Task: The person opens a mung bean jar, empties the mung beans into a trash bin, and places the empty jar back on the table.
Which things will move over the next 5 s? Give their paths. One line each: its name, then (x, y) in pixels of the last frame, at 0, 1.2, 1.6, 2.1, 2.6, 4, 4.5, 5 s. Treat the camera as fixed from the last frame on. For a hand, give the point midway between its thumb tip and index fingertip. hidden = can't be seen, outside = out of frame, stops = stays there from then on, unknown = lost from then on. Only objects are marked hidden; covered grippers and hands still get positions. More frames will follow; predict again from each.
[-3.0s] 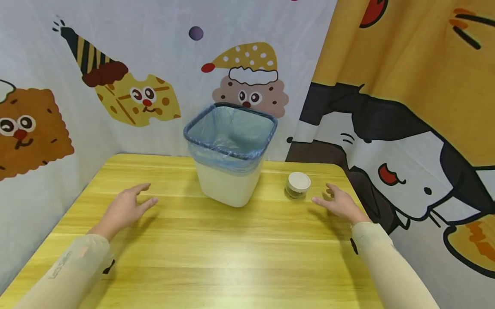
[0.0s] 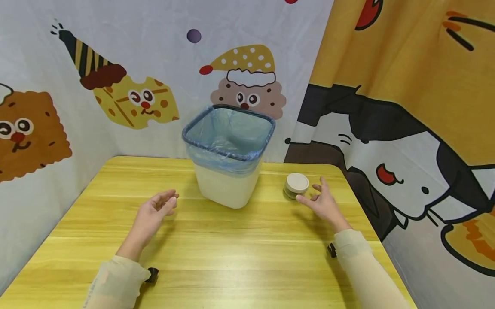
left hand: (175, 194) (190, 204) (193, 206) (195, 209) (194, 210) (197, 214) stops
right hand: (313, 185) (303, 186) (302, 188) (298, 188) (297, 187) (299, 188) (302, 186) (305, 185)

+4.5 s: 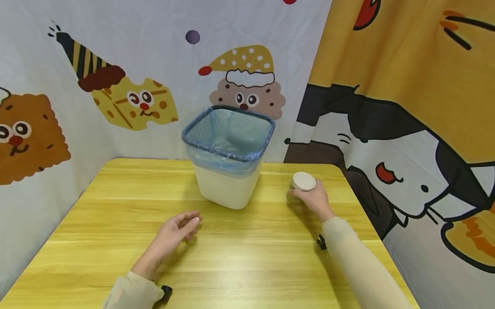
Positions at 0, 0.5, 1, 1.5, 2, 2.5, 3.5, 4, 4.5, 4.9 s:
small clear jar: (301, 189) (303, 188) (302, 191) (296, 196) (289, 203) (288, 211) (271, 226) (266, 229) (262, 233) (259, 238)
round white jar lid: (304, 180) (307, 181) (306, 183) (300, 189) (293, 196) (291, 203) (272, 216) (266, 221) (260, 226) (253, 231)
left hand: (199, 217) (201, 218) (203, 220) (205, 221) (208, 223) (211, 224) (215, 228) (216, 228) (217, 229) (220, 230)
right hand: (302, 186) (305, 185) (303, 188) (295, 194) (289, 201) (287, 210) (268, 222) (263, 227) (259, 232) (252, 238)

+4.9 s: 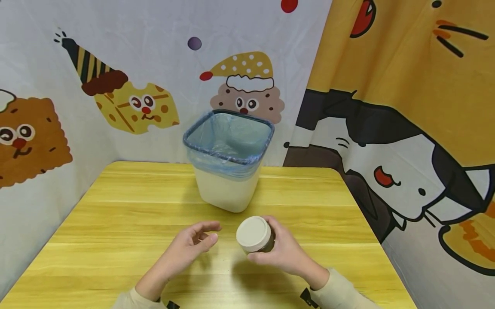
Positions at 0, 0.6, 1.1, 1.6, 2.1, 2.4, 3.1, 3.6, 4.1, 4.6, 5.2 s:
small clear jar: (258, 239) (251, 246) (251, 248) (249, 251) (247, 249) (246, 247) (251, 252) (250, 253) (249, 251) (247, 244) (247, 262)
round white jar lid: (253, 233) (241, 240) (240, 243) (239, 247) (239, 244) (239, 240) (240, 249) (239, 250) (240, 246) (238, 238) (237, 259)
left hand: (220, 232) (238, 239) (244, 240) (248, 241) (245, 241) (245, 235) (250, 247) (249, 247) (248, 242) (245, 232) (247, 261)
right hand: (252, 240) (242, 247) (242, 250) (237, 254) (234, 250) (235, 247) (238, 257) (238, 257) (237, 249) (240, 242) (236, 264)

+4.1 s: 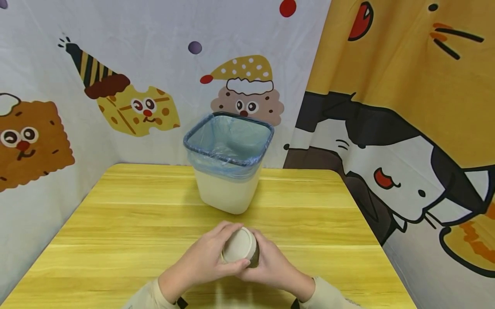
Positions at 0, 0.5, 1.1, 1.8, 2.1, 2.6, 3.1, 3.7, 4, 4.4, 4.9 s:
small clear jar: (248, 252) (247, 245) (246, 263) (249, 252) (253, 250) (263, 242) (272, 237) (283, 234) (285, 232) (290, 230) (289, 231)
round white jar lid: (239, 247) (238, 239) (236, 259) (228, 240) (224, 238) (211, 233) (196, 233) (174, 229) (161, 227) (146, 219) (140, 206)
left hand: (247, 243) (245, 233) (246, 262) (237, 240) (234, 237) (219, 232) (204, 231) (181, 228) (169, 225) (152, 217) (142, 207)
right hand: (237, 250) (240, 243) (236, 265) (242, 255) (247, 253) (258, 245) (269, 239) (276, 234) (279, 234) (285, 231) (284, 232)

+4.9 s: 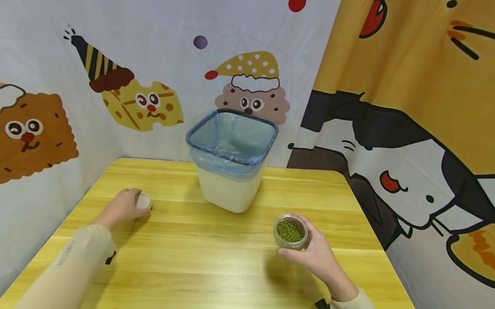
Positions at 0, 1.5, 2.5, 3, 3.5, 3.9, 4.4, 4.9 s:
small clear jar: (291, 233) (292, 232) (307, 202) (313, 165) (299, 133) (279, 111) (268, 103) (264, 102)
left hand: (144, 202) (153, 197) (197, 164) (215, 164) (220, 167) stops
right hand: (285, 233) (286, 233) (301, 203) (309, 166) (293, 134) (277, 113) (267, 105) (267, 102)

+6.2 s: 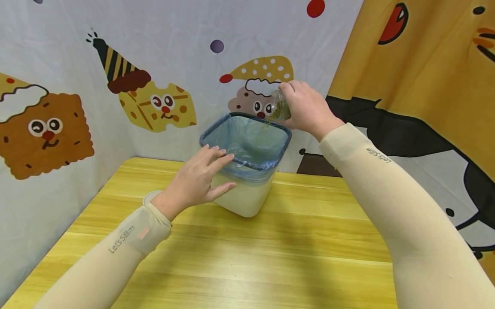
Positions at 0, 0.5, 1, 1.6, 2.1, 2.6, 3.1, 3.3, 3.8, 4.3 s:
small clear jar: (280, 106) (280, 104) (280, 102) (279, 101) (277, 100) (270, 101) hidden hidden hidden (283, 102)
right hand: (281, 105) (282, 104) (281, 101) (281, 99) (278, 88) (265, 96) (256, 111) (256, 111) (257, 112) (282, 94)

